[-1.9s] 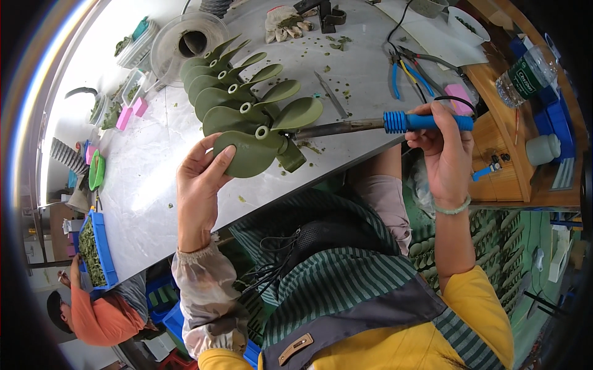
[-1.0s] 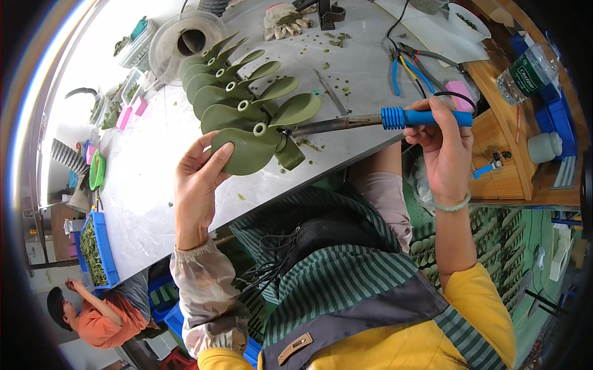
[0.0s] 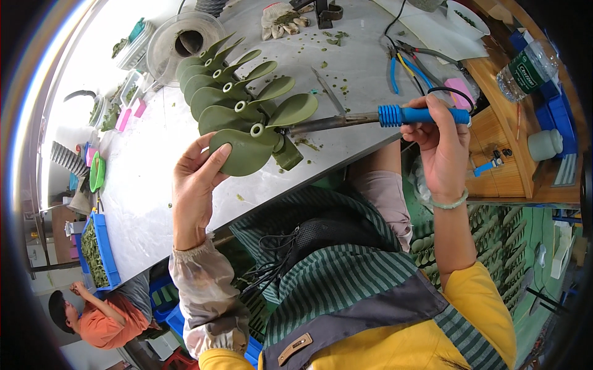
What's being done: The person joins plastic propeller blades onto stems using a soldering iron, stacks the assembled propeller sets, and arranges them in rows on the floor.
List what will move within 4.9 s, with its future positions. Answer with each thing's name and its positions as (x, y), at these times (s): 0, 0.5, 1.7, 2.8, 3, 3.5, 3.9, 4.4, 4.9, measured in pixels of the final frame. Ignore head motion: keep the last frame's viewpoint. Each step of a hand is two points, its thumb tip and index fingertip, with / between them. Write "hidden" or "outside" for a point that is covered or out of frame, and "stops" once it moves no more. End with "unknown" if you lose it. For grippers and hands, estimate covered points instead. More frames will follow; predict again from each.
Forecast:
blue-handled soldering iron: (383, 117) (387, 126) (387, 123) (415, 122) (408, 119) (400, 117) (405, 111) (425, 62) outside
green propeller set: (238, 102) hidden hidden (238, 102) (239, 101) (244, 100) (251, 100) (239, 100) (241, 104)
right hand: (436, 101)/(417, 103) (441, 108)/(423, 110) (441, 107)/(423, 110) (475, 104)/(459, 107) (473, 97)/(457, 100) (487, 88)/(463, 91) (491, 86)/(470, 91) (478, 56)/(467, 59) outside

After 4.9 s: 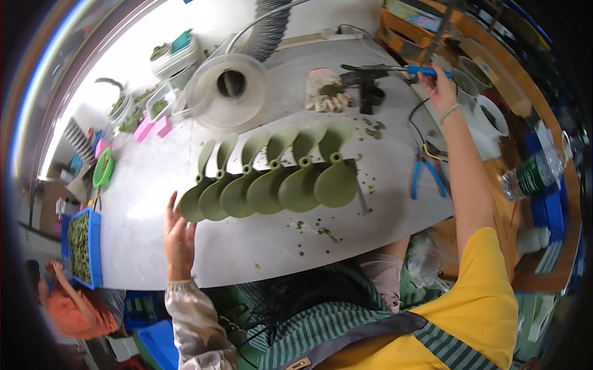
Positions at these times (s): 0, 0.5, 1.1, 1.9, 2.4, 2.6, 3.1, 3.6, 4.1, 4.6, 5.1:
blue-handled soldering iron: (403, 69) (386, 74) (393, 65) stops
green propeller set: (271, 171) (271, 171) (218, 181) (278, 171) (276, 152) (239, 162) (233, 150) (250, 131) (304, 131) (239, 170) (308, 281)
left hand: (183, 215)/(179, 194) (229, 230)/(222, 210) (199, 242)/(198, 235) (273, 299)/(260, 272) (181, 342)/(175, 334) (194, 359)/(188, 353) (259, 327)/(255, 331) (235, 309)/(237, 309) (181, 317)/(180, 313) (153, 245)/(151, 240) (160, 223)/(158, 217)
right hand: (431, 64)/(427, 70) (418, 70)/(412, 77) (378, 190)/(368, 196) (282, 255)/(282, 244) (304, 234)/(303, 228) (273, 224)/(273, 221) (261, 212)/(257, 196) (249, 212)/(254, 197) (276, 219)/(277, 217) (236, 233)/(242, 229) (270, 361)/(276, 357)

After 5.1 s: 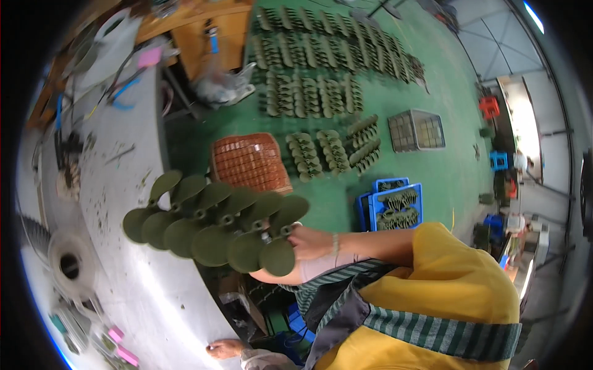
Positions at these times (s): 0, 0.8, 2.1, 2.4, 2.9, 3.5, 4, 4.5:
green propeller set: (218, 222) (421, 146) (513, 174) (506, 150) (505, 135) (486, 102) (447, 96) (419, 99)
left hand: (211, 345)/(208, 348) (249, 275)/(242, 270) (309, 164)/(310, 166) (380, 133)/(373, 134) (408, 115)/(403, 116) (406, 168)/(405, 168) (425, 154)/(423, 156) (409, 153)/(408, 154)
right hand: (287, 255)/(283, 250) (412, 190)/(407, 190) (494, 198)/(492, 200) (494, 171)/(492, 172) (499, 159)/(497, 159) (482, 124)/(482, 127) (446, 113)/(445, 114) (419, 113)/(418, 113)

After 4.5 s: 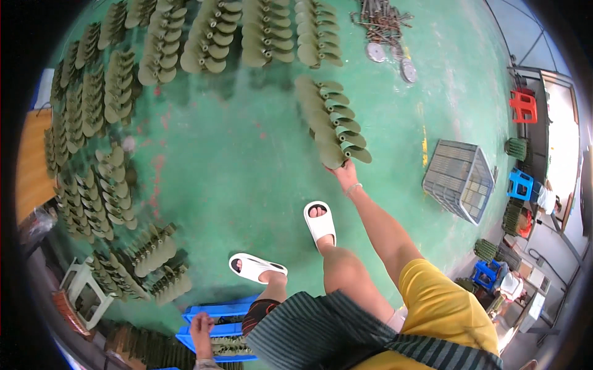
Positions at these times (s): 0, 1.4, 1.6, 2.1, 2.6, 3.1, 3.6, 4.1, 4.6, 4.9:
green propeller set: (154, 251) (150, 260) (161, 235) (234, 198) (264, 135) (270, 118) (276, 114) stops
green propeller set: (171, 283) (178, 292) (188, 274) (196, 254) (211, 156) (212, 135) stops
green propeller set: (118, 188) (118, 188) (118, 188) (118, 188) (118, 188) (118, 188) (118, 188) (131, 176) (186, 133) (199, 119)
left hand: (205, 318)/(206, 315) (213, 265)/(212, 265) (234, 260)/(231, 258) (235, 262)/(231, 260) (233, 186)/(228, 181) (234, 168)/(233, 168) (149, 231)/(142, 236) (144, 204)/(139, 198) (188, 173)/(183, 168) (196, 173)/(187, 164)
right hand: (332, 161)/(335, 155) (181, 231)/(170, 220) (199, 217)/(193, 208) (270, 218)/(268, 207) (278, 168)/(283, 164) (271, 158)/(281, 151) (245, 207)/(247, 206) (240, 219)/(244, 218) (246, 222)/(249, 224) (245, 221)/(247, 220)

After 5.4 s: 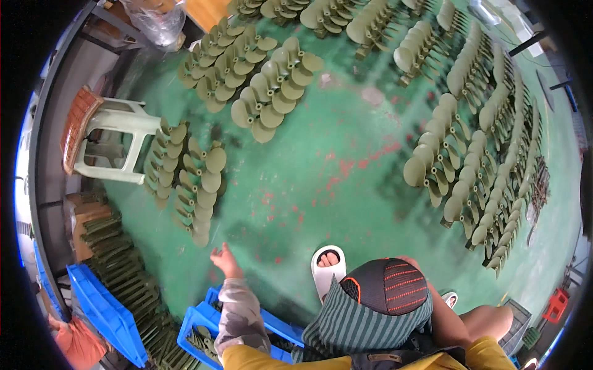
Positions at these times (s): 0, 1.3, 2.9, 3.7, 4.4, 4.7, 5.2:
green propeller set: (200, 190) (270, 230) (391, 120) stops
green propeller set: (165, 162) (165, 162) (166, 166) (177, 190) (268, 221) (261, 220) (476, 227)
left hand: (220, 244)/(212, 249) (269, 260)/(264, 250) (170, 197)/(164, 195) (199, 219)/(198, 218) (271, 256)/(264, 246) (257, 254)/(260, 244) (364, 208)/(370, 196)
right hand: (393, 261)/(390, 262) (393, 264)/(390, 265) (400, 272)/(399, 267) (396, 264)/(394, 266) (400, 264)/(397, 266) (398, 249)/(394, 251) (494, 235)/(503, 204)

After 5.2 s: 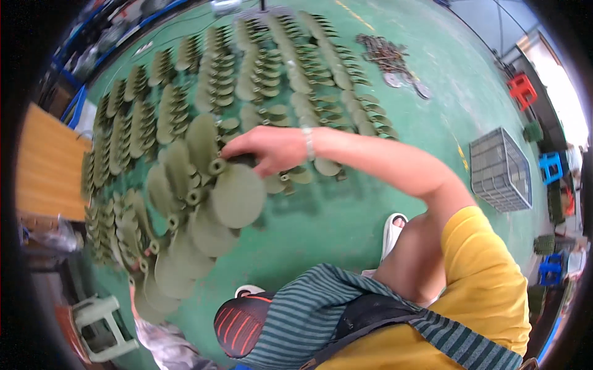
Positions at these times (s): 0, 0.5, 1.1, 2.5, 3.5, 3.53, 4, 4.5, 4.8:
green propeller set: (193, 213) (410, 139) (406, 125) (404, 120) stops
left hand: (168, 264)/(175, 252) (349, 131)/(344, 111) (219, 243)/(214, 234) (218, 292)/(215, 284) (209, 294)/(205, 287) (209, 294)/(205, 287) (219, 293)/(218, 286) (220, 289)/(218, 281) (224, 293)/(223, 286)
right hand: (258, 178)/(224, 159) (445, 185)/(441, 175) (410, 158)/(412, 155) (212, 195)/(183, 195) (109, 228)/(93, 208) (109, 225)/(94, 203) (161, 164)/(148, 144) (257, 115)/(254, 98) (297, 101)/(294, 87)

